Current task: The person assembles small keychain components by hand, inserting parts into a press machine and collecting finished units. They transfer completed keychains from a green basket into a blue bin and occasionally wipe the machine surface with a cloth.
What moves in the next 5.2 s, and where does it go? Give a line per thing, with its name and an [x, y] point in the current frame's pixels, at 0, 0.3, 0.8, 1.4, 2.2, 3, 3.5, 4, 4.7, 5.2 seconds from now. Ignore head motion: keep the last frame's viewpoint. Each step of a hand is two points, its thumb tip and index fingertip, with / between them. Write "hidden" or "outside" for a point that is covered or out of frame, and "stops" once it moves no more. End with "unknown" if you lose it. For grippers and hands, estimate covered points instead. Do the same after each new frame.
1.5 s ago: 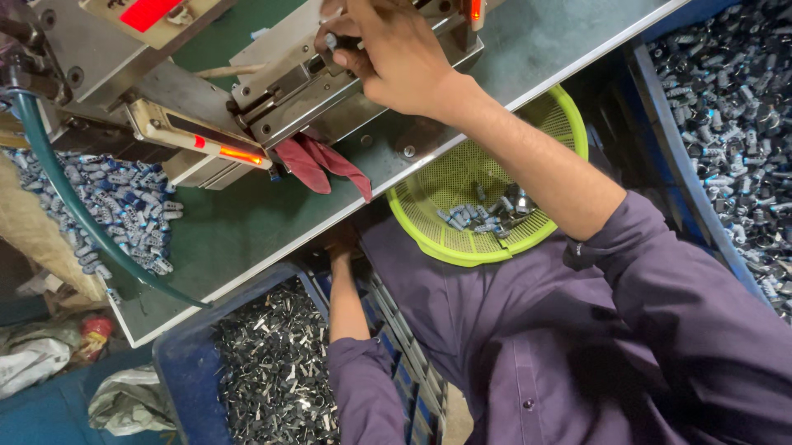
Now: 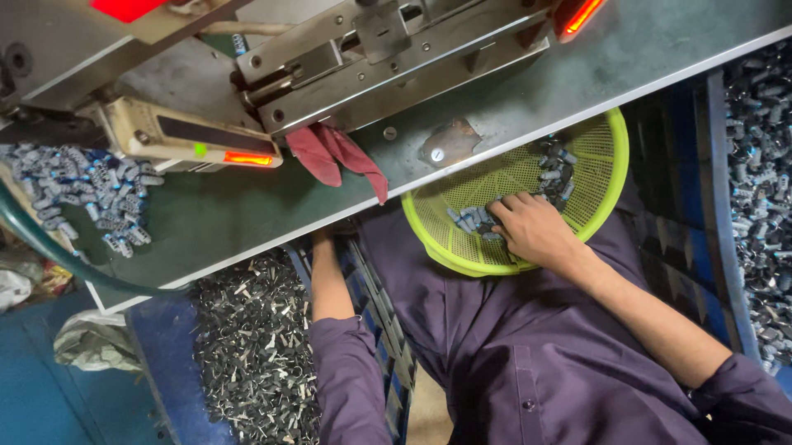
small grey-blue keychain body: hidden hidden hidden hidden hidden [477, 196] [494, 180] [396, 22] [386, 42] [386, 42]
small grey-blue keychain body: hidden hidden hidden hidden hidden hidden hidden [467, 232] [428, 257] [467, 196]
dark metal ring clip: hidden hidden hidden hidden hidden [462, 215] [458, 248] hidden hidden hidden
left hand: [348, 194]/[337, 187] [352, 198]/[334, 191] [376, 232]/[350, 230] [333, 252]/[329, 246] [299, 269]/[294, 263] [461, 212]/[453, 202] [451, 235]/[453, 227] [455, 238]/[446, 231] [441, 251]/[426, 246] [379, 265]/[370, 267]
right hand: [495, 231]/[494, 209] [494, 229]/[493, 208] [492, 226]/[498, 208] [495, 212]/[502, 199] [515, 231]/[513, 213] [483, 194]/[486, 178] [488, 183]/[505, 164] [419, 23]/[394, 13] [463, 247]/[445, 235] [462, 206]/[477, 176]

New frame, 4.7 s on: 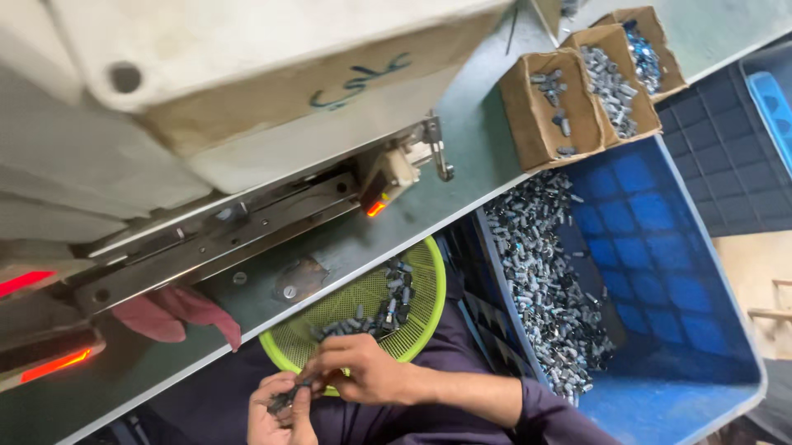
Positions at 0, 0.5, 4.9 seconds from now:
small grey-blue keychain body: [290, 396] [322, 329] [298, 122]
left hand: [304, 383]/[288, 382] [232, 425]/[221, 430] [180, 335]/[180, 354]
right hand: [323, 379]/[304, 372] [317, 340]/[327, 311] unknown

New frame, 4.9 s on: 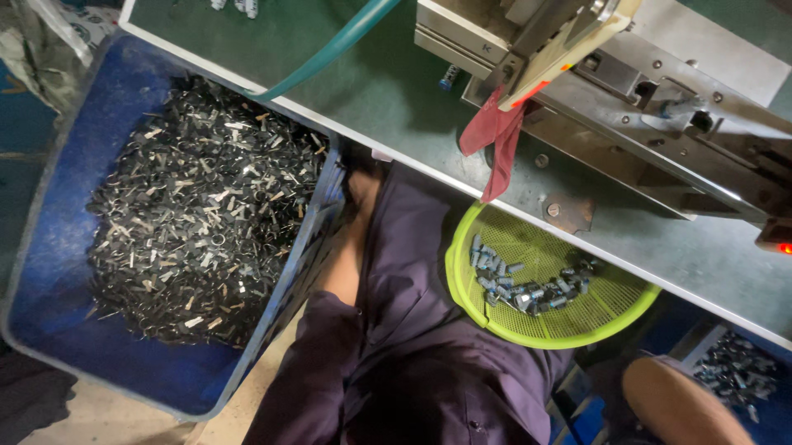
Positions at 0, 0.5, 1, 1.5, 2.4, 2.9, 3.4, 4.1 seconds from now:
small grey-blue keychain body: hidden hidden hidden hidden [525, 290] [528, 283] [536, 272] [670, 105]
left hand: [384, 151]/[365, 160] [377, 185]/[358, 165] [370, 220]/[368, 211] [442, 248]/[443, 247] [505, 280]/[527, 279] [514, 286]/[513, 276] [326, 261]/[357, 268] [487, 306]/[488, 289]

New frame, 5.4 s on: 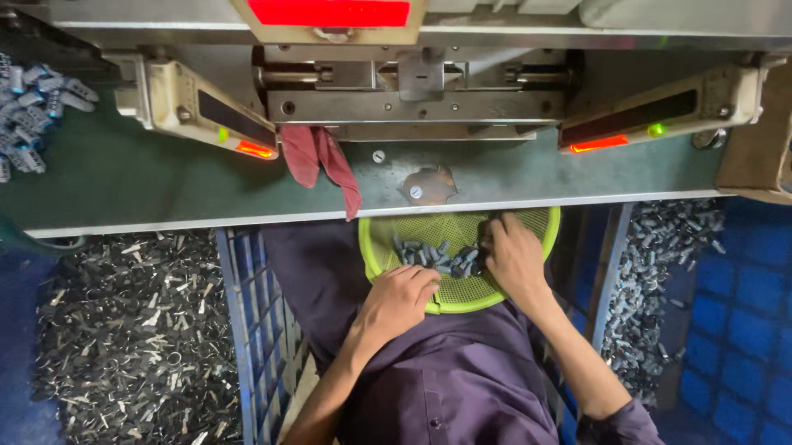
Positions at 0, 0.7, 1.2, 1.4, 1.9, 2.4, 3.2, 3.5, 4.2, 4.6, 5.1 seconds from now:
small grey-blue keychain body: hidden [450, 259] [465, 225] [435, 95] hidden hidden hidden hidden hidden hidden hidden
small grey-blue keychain body: hidden hidden hidden hidden hidden hidden [430, 266] [480, 190] [430, 77] [430, 77] hidden
small grey-blue keychain body: hidden hidden hidden hidden hidden hidden hidden hidden hidden [430, 262] [439, 223]
left hand: [437, 285]/[436, 278] [436, 268]/[430, 260] [136, 386]/[188, 401] [271, 337]/[314, 320] [439, 291]/[434, 280] [454, 266]/[453, 265] [415, 274]/[410, 265] [399, 274]/[397, 266] [386, 283]/[392, 285] [408, 276]/[403, 265] [203, 319]/[244, 320]
right hand: [491, 249]/[493, 230] [454, 257]/[466, 250] [467, 225]/[487, 210] [459, 117]/[469, 100] [448, 151]/[433, 136] [496, 248]/[511, 220] [435, 263]/[447, 249] [477, 179]/[505, 179] [416, 252]/[420, 235] [425, 269]/[436, 256] [444, 221]/[467, 216]

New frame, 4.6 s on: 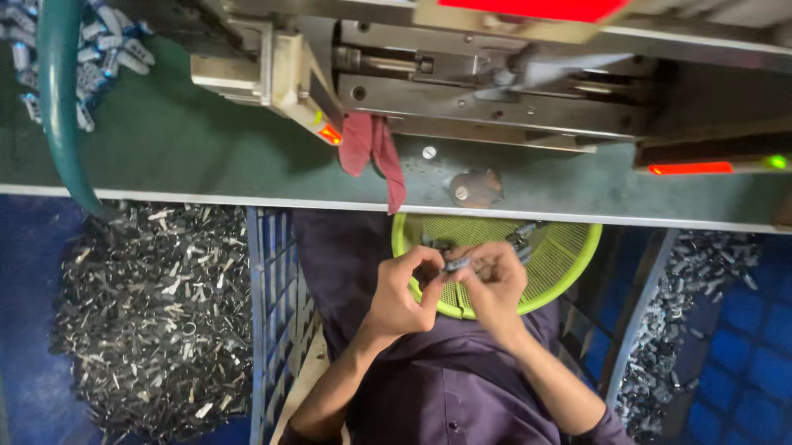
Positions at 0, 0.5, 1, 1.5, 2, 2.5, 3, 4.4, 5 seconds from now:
small grey-blue keychain body: [458, 263] [474, 225] [462, 163] [448, 85] hidden hidden hidden hidden hidden
small grey-blue keychain body: hidden hidden hidden hidden hidden [443, 265] [497, 206] [475, 66] hidden
left hand: [442, 276]/[438, 264] [239, 297]/[280, 302] [365, 286]/[394, 279] [384, 293]/[395, 278] [452, 301]/[452, 290] [437, 276]/[433, 265] [220, 343]/[268, 323] [445, 315]/[449, 303] [488, 289]/[486, 267]
right hand: [455, 270]/[469, 259] [487, 224]/[512, 223] [519, 129]/[509, 123] [504, 282]/[499, 266] [496, 290]/[483, 273] [451, 273]/[469, 262] [497, 211]/[530, 207] [515, 278]/[507, 247] [493, 277]/[501, 272]

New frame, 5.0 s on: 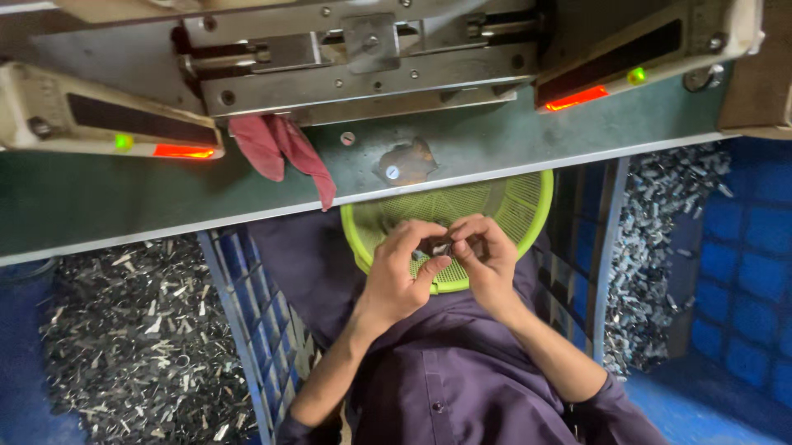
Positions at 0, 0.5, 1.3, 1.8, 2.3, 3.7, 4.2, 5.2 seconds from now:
small grey-blue keychain body: hidden hidden hidden hidden hidden [418, 65] [400, 18] [399, 26]
small grey-blue keychain body: hidden hidden hidden hidden hidden [406, 264] [414, 281] [442, 223]
left hand: [442, 256]/[436, 235] [403, 261]/[398, 248] [406, 316]/[401, 306] [308, 297]/[346, 283] [455, 254]/[444, 250] [390, 267]/[395, 259] [403, 276]/[392, 260] [357, 292]/[340, 287]
right hand: [454, 242]/[461, 235] [441, 247]/[444, 245] [449, 238]/[450, 234] [425, 79]/[423, 78] [409, 61]/[366, 40] [432, 78]/[417, 66] [392, 21]/[398, 24] [435, 223]/[457, 209]

